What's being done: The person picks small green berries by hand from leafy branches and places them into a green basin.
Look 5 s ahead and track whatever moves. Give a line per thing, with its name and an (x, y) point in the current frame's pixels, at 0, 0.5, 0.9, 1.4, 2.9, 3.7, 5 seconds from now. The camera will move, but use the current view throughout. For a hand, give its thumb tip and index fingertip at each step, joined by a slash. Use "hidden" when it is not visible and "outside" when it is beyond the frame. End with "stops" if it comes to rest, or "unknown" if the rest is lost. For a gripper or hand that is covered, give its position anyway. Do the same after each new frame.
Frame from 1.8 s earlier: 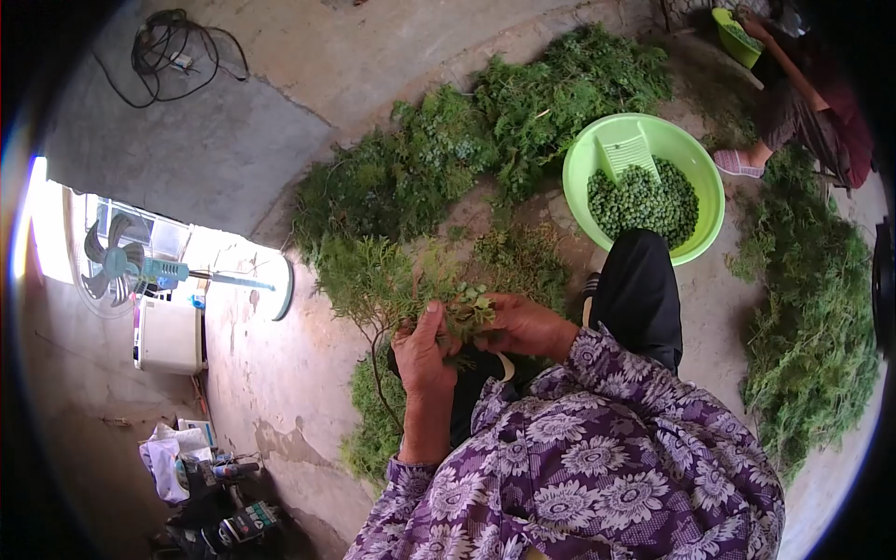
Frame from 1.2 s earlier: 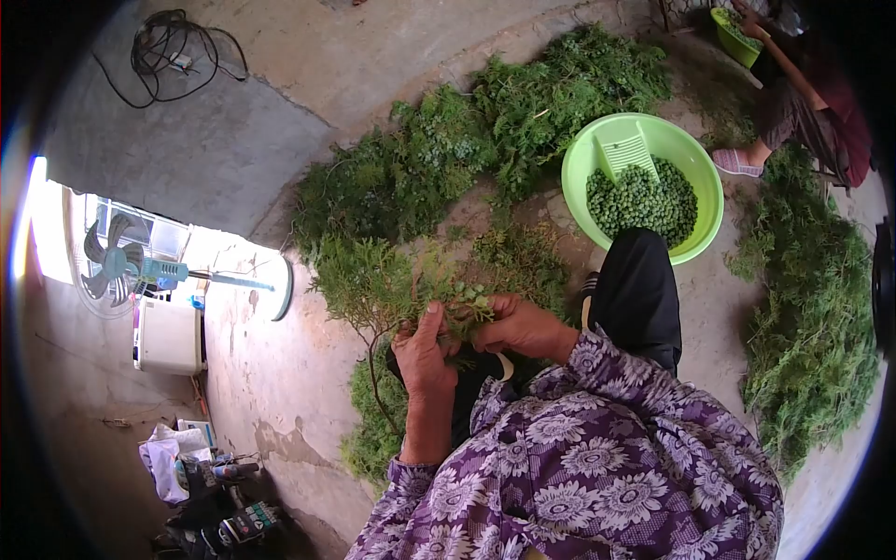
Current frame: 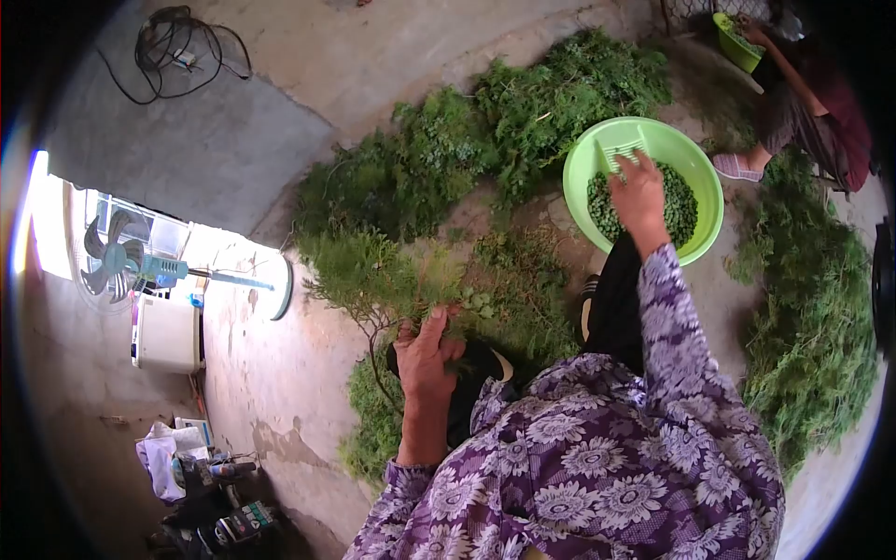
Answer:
large leafy cypress branch: (385, 287) (397, 283) (410, 287) (404, 286) (409, 290) (406, 294) (357, 281)
left hand: (434, 309)/(434, 314) (455, 307)/(455, 307) (454, 311)/(451, 309) (463, 323)/(460, 316) (451, 315)/(453, 317) (422, 344)/(425, 336) (418, 440)/(436, 426)
right hand: (623, 169)/(625, 157) (507, 316)/(491, 287) (484, 318)/(475, 307) (505, 286)/(497, 286) (498, 315)/(481, 303) (566, 210)/(565, 203) (511, 260)/(494, 257)

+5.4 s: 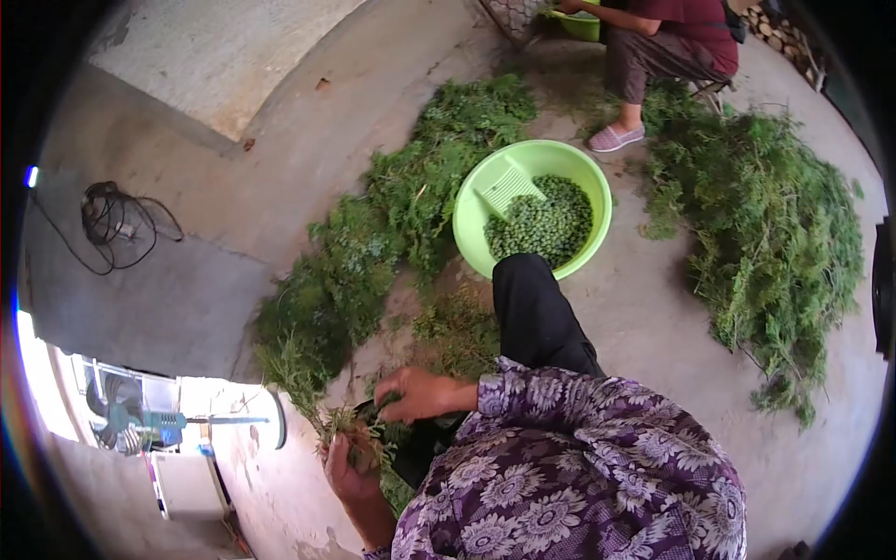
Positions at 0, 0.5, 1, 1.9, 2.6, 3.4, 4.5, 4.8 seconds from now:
large leafy cypress branch: (329, 406) (365, 389) (329, 412) (418, 490) stops
left hand: (334, 434)/(344, 429) (382, 413)/(388, 415) (323, 404)/(316, 408) (343, 390)/(337, 390) (421, 337)/(420, 332) (323, 328)/(325, 329) (315, 336)/(316, 334) (315, 336)/(314, 335)
right hand: (385, 416)/(380, 405) (405, 415)/(395, 395) (431, 341)/(423, 332) (435, 298)/(441, 291) (477, 362)/(482, 358) (450, 348)/(450, 342) (455, 352)/(457, 347) (436, 342)/(436, 343)

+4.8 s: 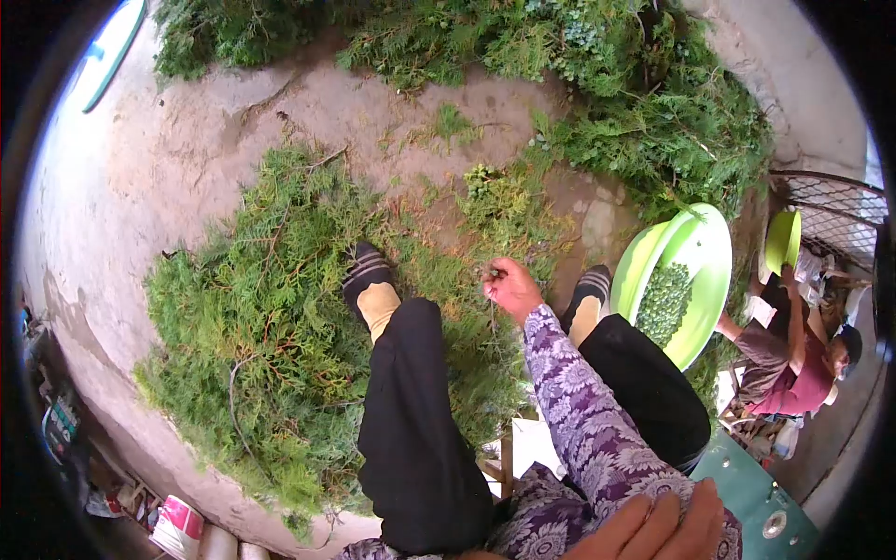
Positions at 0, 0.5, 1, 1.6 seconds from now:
small cypress sprig with berries: (494, 195) (494, 195) (493, 213) (585, 416)
left hand: (708, 518)/(712, 500) (693, 525)/(701, 503) (698, 513)/(704, 488) (673, 483)/(689, 438)
right hand: (494, 261)/(492, 261) (541, 181)/(543, 198) (534, 220)/(534, 227) (728, 494)/(708, 484)

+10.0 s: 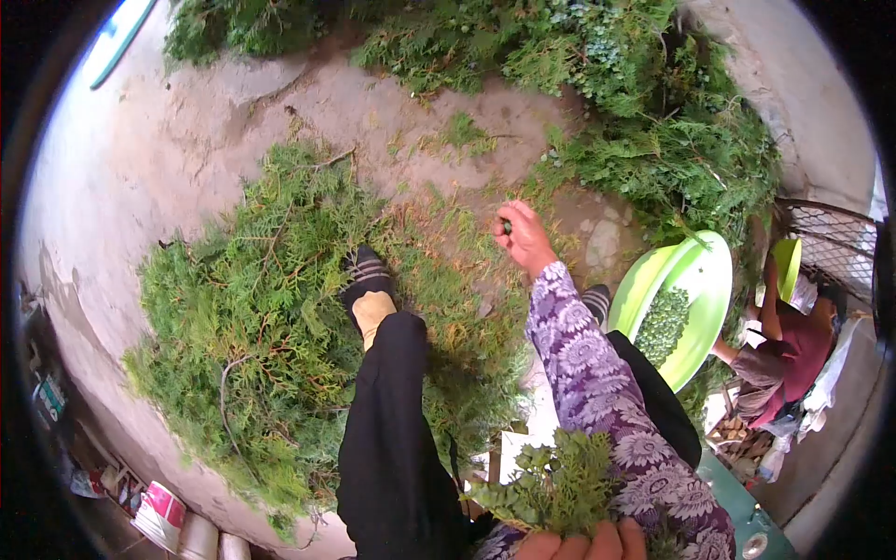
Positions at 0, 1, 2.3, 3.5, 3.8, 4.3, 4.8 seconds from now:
small cypress sprig with berries: (556, 486) (734, 402) (722, 403) (669, 373) (703, 379) (737, 413) (755, 401)
left hand: (619, 539)/(627, 521) (716, 426)/(709, 411) (732, 394)/(724, 394) (688, 327)/(671, 309) (757, 316)/(734, 319) (781, 420)/(772, 363) (765, 383)/(756, 358)
right hand: (501, 212)/(498, 210) (763, 408)/(768, 376) (736, 399)/(737, 381) (689, 430)/(716, 371) (677, 419)/(701, 354) (714, 450)/(724, 375) (771, 433)/(764, 376)

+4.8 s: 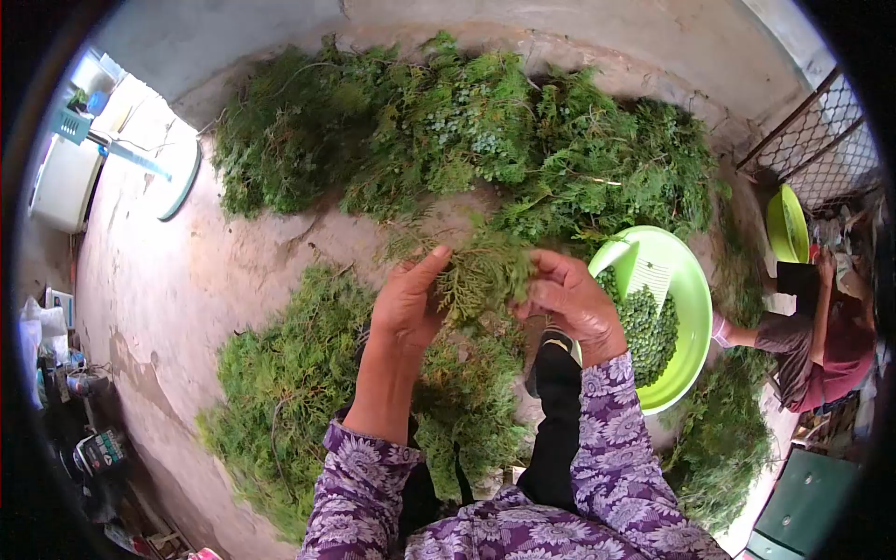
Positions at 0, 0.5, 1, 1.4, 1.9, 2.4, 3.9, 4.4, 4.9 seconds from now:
small cypress sprig with berries: (473, 269) (467, 259) (469, 261) (458, 266) (451, 266) (437, 274) (458, 268) (458, 271) (416, 272)
left hand: (444, 250)/(450, 246) (434, 244)/(440, 246) (443, 244)/(442, 247) (447, 247)/(447, 240) (461, 270)/(454, 251) (448, 276)/(440, 261) (458, 279)/(454, 271) (446, 270)/(442, 264) (419, 253)/(408, 247)
right hand: (531, 289)/(511, 260) (516, 293)/(513, 275) (498, 298)/(496, 273) (494, 300)/(492, 278) (517, 270)/(509, 262) (533, 260)/(527, 254) (512, 274)/(520, 263) (521, 276)/(519, 274) (541, 270)/(532, 259)

